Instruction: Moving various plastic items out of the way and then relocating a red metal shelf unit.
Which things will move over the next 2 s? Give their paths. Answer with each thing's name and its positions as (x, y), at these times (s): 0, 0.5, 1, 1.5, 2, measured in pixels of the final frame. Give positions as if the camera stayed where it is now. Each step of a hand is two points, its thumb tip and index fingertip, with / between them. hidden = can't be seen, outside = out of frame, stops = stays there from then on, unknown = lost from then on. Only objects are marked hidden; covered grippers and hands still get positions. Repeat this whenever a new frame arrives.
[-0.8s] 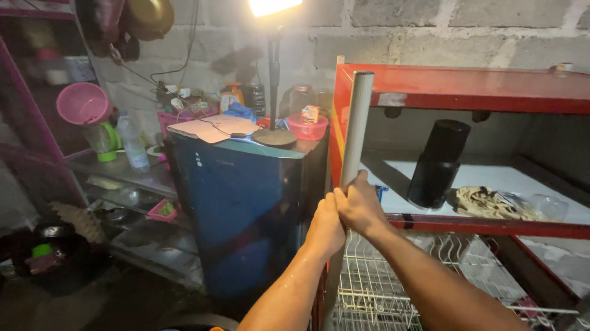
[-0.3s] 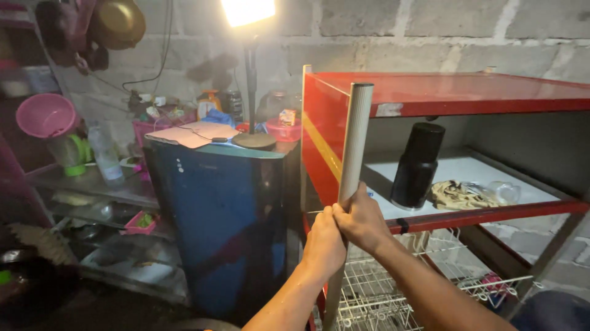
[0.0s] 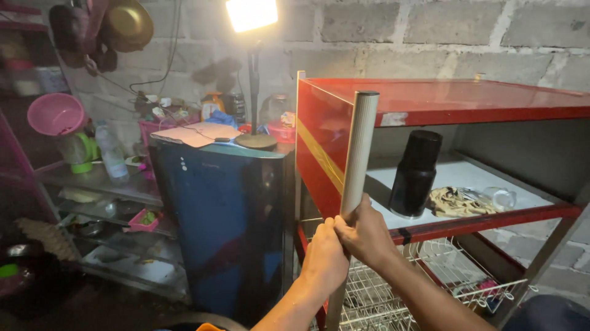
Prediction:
red metal shelf unit: (419, 198) (431, 213) (406, 228) (423, 225) (441, 239)
left hand: (342, 247)/(336, 231) (358, 279)/(349, 262) (360, 301)/(351, 282) (311, 235)/(312, 232) (301, 163)/(288, 154)
right hand: (335, 218)/(352, 203) (351, 250)/(366, 229) (358, 272)/(370, 240) (410, 277)/(426, 258) (510, 279)/(519, 287)

